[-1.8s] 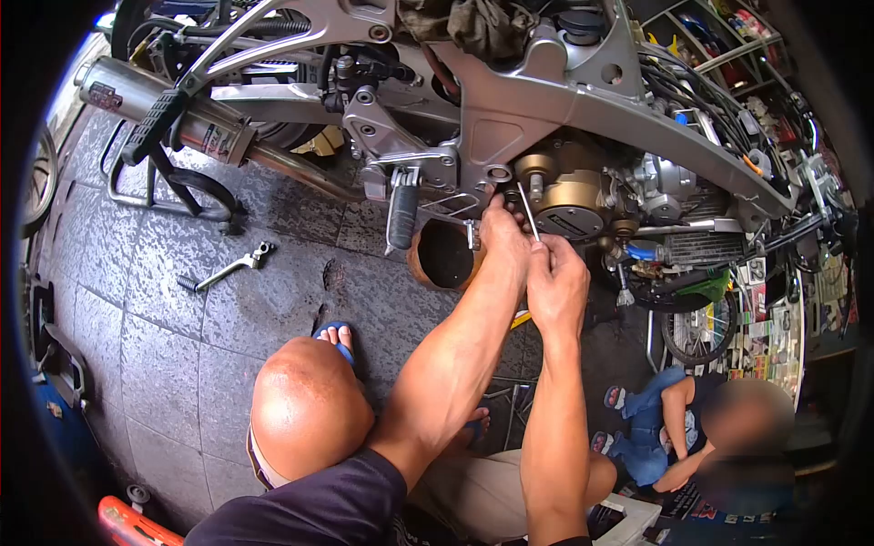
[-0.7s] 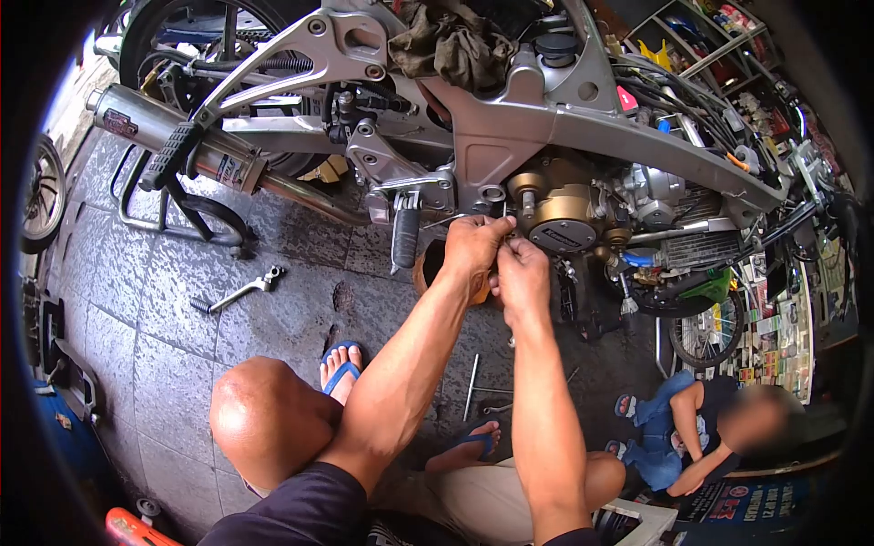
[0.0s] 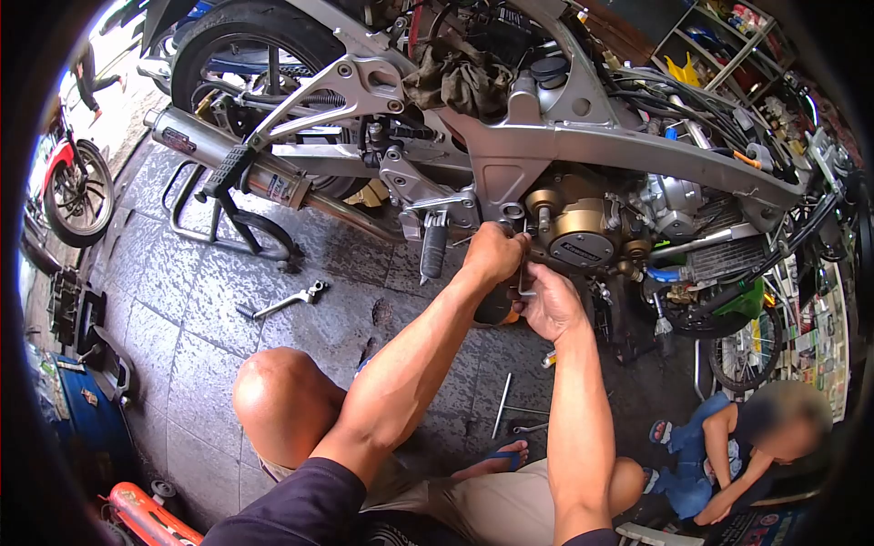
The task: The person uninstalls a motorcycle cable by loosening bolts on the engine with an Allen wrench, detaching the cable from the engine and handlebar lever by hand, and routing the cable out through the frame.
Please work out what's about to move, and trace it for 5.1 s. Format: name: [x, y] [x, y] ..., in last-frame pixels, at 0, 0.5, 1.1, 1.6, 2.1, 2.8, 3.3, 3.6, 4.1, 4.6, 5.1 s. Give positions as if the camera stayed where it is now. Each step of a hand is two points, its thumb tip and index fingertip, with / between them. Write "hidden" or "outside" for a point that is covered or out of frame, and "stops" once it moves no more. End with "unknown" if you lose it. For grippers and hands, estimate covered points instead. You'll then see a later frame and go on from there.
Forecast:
silver L-shaped Allen wrench: [523, 268] [521, 276] [524, 271] [526, 269] [527, 275] [566, 244] [558, 229] [556, 227] [555, 218] [558, 226] [540, 237]
left hand: [527, 238]/[519, 251] [535, 237]/[523, 251] [532, 234]/[525, 248] [536, 235]/[529, 250] [525, 227]/[531, 241] [527, 217]/[525, 226] [525, 215]/[525, 236] [522, 217]/[523, 233] [524, 199]/[532, 217] [574, 202]/[553, 204] [550, 202]/[537, 210]
right hand: [529, 261]/[518, 267] [528, 265]/[519, 267] [527, 265]/[519, 265] [534, 260]/[527, 260] [531, 257]/[525, 263] [563, 251]/[561, 260] [555, 233]/[552, 242] [558, 221]/[555, 233] [555, 217]/[550, 226] [561, 220]/[551, 229] [556, 229]/[551, 235]

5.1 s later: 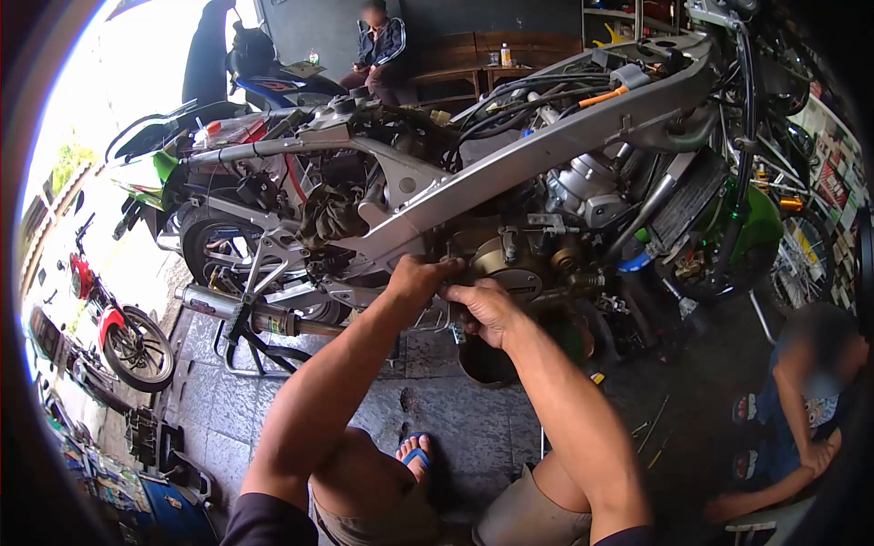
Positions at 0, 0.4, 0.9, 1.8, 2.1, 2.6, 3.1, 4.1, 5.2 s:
silver L-shaped Allen wrench: [448, 298] [445, 297] [450, 302] [446, 303] [459, 311] [462, 314] [497, 324] [511, 298] [506, 294]
left hand: [452, 264]/[451, 274] [454, 254]/[453, 271] [452, 254]/[454, 267] [455, 250]/[454, 261] [457, 249]/[439, 249] [454, 245]/[443, 249] [454, 241]/[441, 247] [497, 254]/[494, 269] [509, 262]/[508, 265]
right hand: [443, 287]/[444, 293] [444, 284]/[442, 292] [446, 287]/[442, 297] [448, 292]/[443, 298] [445, 289]/[445, 296] [446, 294]/[448, 296] [490, 304]/[491, 315] [503, 260]/[496, 269] [503, 302]/[492, 310]

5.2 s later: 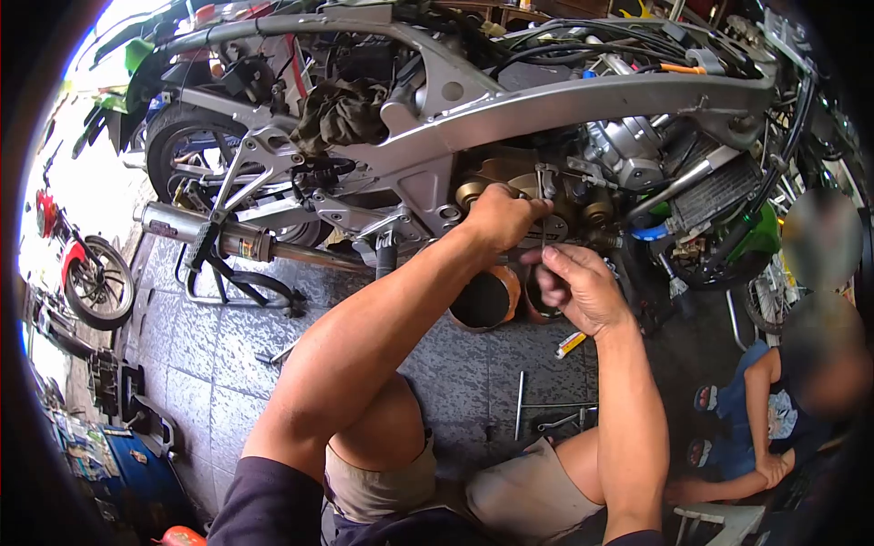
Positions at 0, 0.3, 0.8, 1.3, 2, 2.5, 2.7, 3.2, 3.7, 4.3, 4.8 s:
left hand: [548, 205]/[543, 207] [550, 201]/[545, 218] [549, 204]/[541, 221] [550, 194]/[552, 212] [544, 200]/[539, 215] [555, 207]/[538, 212] [536, 204]/[522, 205] [537, 205]/[540, 214] [544, 199]/[540, 211] [551, 197]/[547, 214] [550, 197]/[547, 210]
right hand: [549, 250]/[529, 256] [572, 239]/[553, 254] [555, 235]/[532, 251] [551, 249]/[536, 254] [553, 236]/[547, 251] [550, 227]/[545, 234] [552, 236]/[532, 223] [552, 222]/[547, 234] [545, 219]/[547, 243] [543, 227]/[548, 247] [539, 223]/[541, 242]

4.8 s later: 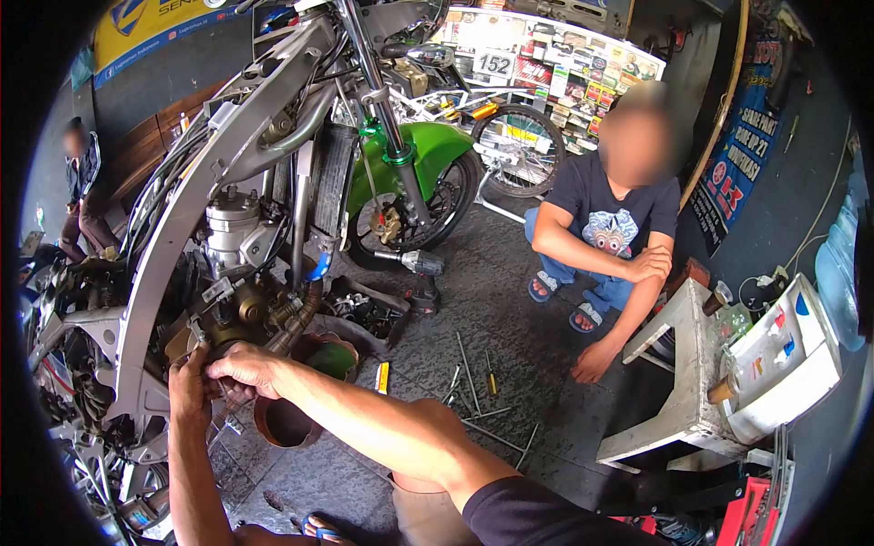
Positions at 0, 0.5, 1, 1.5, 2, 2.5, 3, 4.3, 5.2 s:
silver L-shaped Allen wrench: [216, 378] [221, 378] [225, 377] [210, 366] [207, 370] [224, 408] [238, 398] [384, 320] [366, 382]
left hand: [202, 344]/[208, 353] [205, 344]/[211, 351] [202, 344]/[208, 355] [184, 341]/[189, 336] [188, 337]/[193, 333] [166, 336]/[183, 348] [160, 341]/[171, 346] [345, 463]/[328, 443] [319, 499]/[306, 466]
right hand: [207, 369]/[220, 379] [212, 368]/[220, 375] [208, 364]/[216, 373] [209, 365]/[212, 375] [204, 367]/[209, 379] [209, 393]/[215, 401] [230, 385]/[239, 393] [389, 306]/[387, 306] [359, 388]/[358, 398]

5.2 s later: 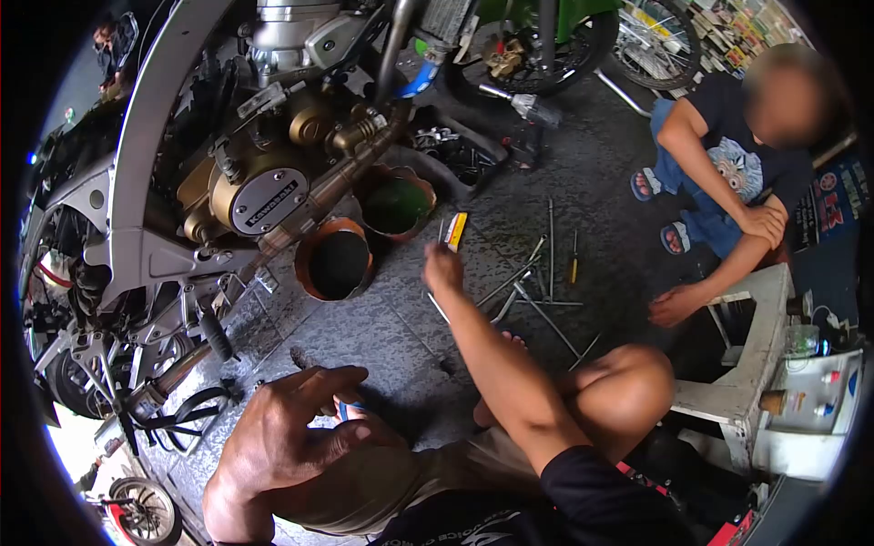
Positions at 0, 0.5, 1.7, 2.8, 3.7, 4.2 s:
silver L-shaped Allen wrench: [441, 235] [450, 319] [417, 204] [318, 121] [323, 118] [317, 113]
left hand: [371, 430]/[358, 374] [396, 447]/[389, 390] [342, 298]/[330, 284] [308, 259]/[304, 247] [284, 127]/[270, 115] [286, 127]/[272, 113]
right hand: [430, 242]/[426, 253] [448, 305]/[452, 309] [442, 198]/[418, 191] [336, 145]/[332, 130] [345, 139]/[340, 129] [343, 131]/[338, 119]

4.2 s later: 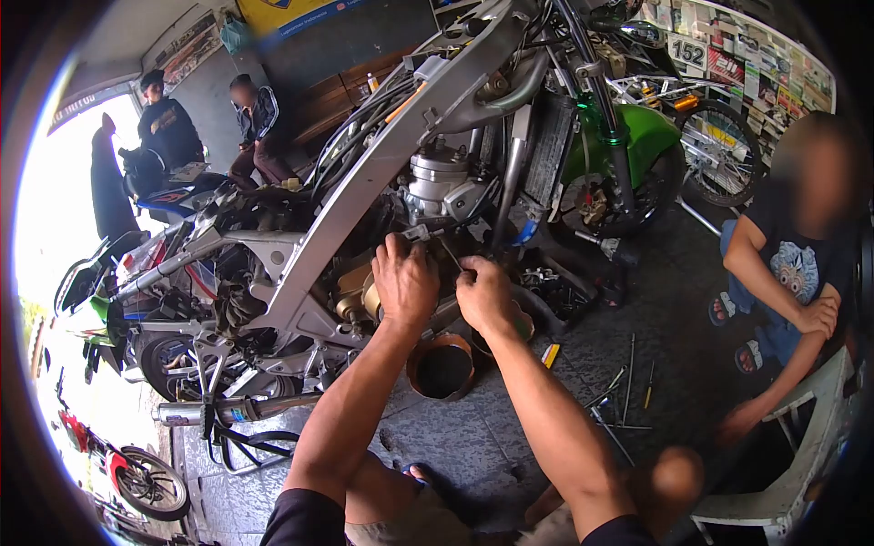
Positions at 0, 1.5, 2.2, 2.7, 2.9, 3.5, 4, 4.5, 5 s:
silver L-shaped Allen wrench: [452, 254] [495, 273] [563, 298] [592, 309] hidden hidden hidden hidden hidden
left hand: [430, 259]/[421, 247] [429, 259]/[423, 248] [479, 342]/[480, 328] [448, 350]/[445, 334] [440, 352]/[436, 335] [430, 360]/[431, 344] [402, 325]/[395, 319] [388, 290]/[377, 285] [394, 263]/[372, 260]
right hand: [468, 270]/[465, 261] [493, 292]/[492, 300] [517, 334]/[510, 336] [580, 311]/[569, 310] [549, 362]/[543, 362] [549, 403]/[539, 408] [520, 393]/[518, 404] [510, 360]/[505, 369] [505, 372]/[498, 380]

